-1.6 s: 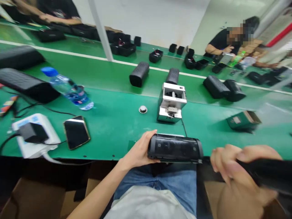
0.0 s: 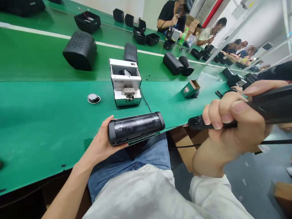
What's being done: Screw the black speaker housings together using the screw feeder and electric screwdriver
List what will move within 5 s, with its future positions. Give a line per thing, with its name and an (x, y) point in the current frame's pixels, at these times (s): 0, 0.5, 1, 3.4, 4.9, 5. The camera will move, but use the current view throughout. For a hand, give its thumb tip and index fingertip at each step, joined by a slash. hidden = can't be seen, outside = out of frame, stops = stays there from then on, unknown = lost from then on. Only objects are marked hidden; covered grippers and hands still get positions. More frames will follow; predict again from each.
black electric screwdriver: (251, 109) (213, 105) (214, 116) (188, 118) (151, 15) (151, 13)
black speaker housing: (136, 128) (136, 132) (133, 132) hidden (87, 39) (87, 39)
black speaker housing: (80, 51) (80, 51) (80, 51) (80, 51) (146, 132) (146, 132)
right hand: (229, 99)/(259, 94) (184, 108)/(195, 105) (185, 115)/(191, 115) (189, 112)/(187, 112) (124, 20)/(136, 27) (124, 20)/(135, 26)

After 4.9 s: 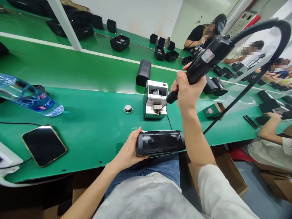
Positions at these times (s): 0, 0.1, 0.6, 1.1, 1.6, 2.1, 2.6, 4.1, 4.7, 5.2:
black electric screwdriver: (201, 66) (201, 64) (202, 67) (189, 65) (200, 75) (194, 70) (199, 76) (158, 102) (197, 67) (198, 69)
black speaker housing: (161, 143) (160, 142) (159, 140) (158, 139) (155, 141) (155, 140) (153, 142) (148, 146) (159, 142) (159, 141)
left hand: (145, 154)/(142, 128) (146, 155)/(141, 127) (148, 156)/(141, 126) (148, 156)/(141, 126) (148, 156)/(143, 128) (148, 156)/(143, 128) (148, 156)/(143, 129) (151, 160)/(144, 131) (147, 156)/(143, 131) (148, 156)/(143, 131)
right hand: (178, 67)/(184, 71) (177, 66)/(184, 69) (177, 66)/(185, 72) (166, 68)/(173, 70) (175, 76)/(182, 75) (175, 71)/(180, 74) (180, 74)/(187, 76) (131, 110)/(139, 109) (177, 61)/(183, 71) (174, 60)/(184, 70)

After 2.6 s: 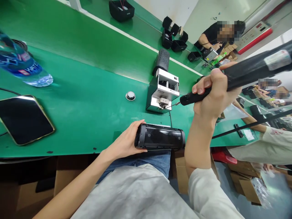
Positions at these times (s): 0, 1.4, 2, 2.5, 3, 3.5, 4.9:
black electric screwdriver: (237, 75) (186, 95) (243, 63) (242, 66) (235, 66) (233, 66) (237, 77)
right hand: (214, 67)/(220, 72) (150, 98)/(160, 99) (228, 48)/(217, 64) (221, 46)/(218, 64) (218, 48)/(217, 65) (220, 46)/(217, 64) (223, 67)/(217, 71)

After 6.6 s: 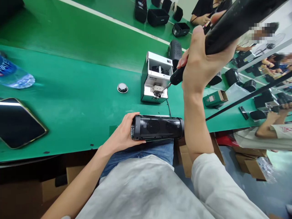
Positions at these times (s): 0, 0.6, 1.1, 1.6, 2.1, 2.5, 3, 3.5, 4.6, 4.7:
black electric screwdriver: (219, 37) (241, 66) (195, 65) (194, 78) (222, 70) (234, 30) (219, 24) (226, 46) (218, 91) (218, 91)
right hand: (177, 27)/(192, 24) (218, 49)/(236, 40) (161, 75)/(177, 66) (155, 93)/(170, 83) (184, 70)/(205, 54) (208, 13)/(213, 32) (186, 26)/(194, 28) (199, 33)/(210, 39) (198, 90)/(212, 89) (198, 91)/(213, 89)

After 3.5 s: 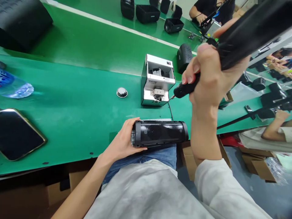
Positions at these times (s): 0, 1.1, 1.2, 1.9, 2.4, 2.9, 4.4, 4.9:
black electric screwdriver: (235, 46) (226, 97) (225, 97) (284, 76) (237, 20) (234, 24) hidden (233, 106)
right hand: (202, 32)/(215, 38) (202, 96)/(218, 94) (202, 96)/(219, 94) (247, 60)/(282, 52) (204, 13)/(207, 30) (200, 13)/(209, 27) unknown

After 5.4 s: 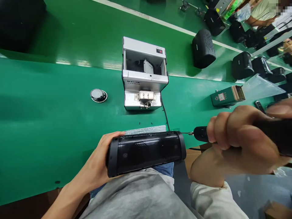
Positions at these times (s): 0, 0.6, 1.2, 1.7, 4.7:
left hand: (128, 164)/(122, 134) (131, 164)/(122, 134) (131, 164)/(122, 134) (132, 164)/(123, 133) (134, 163)/(115, 134)

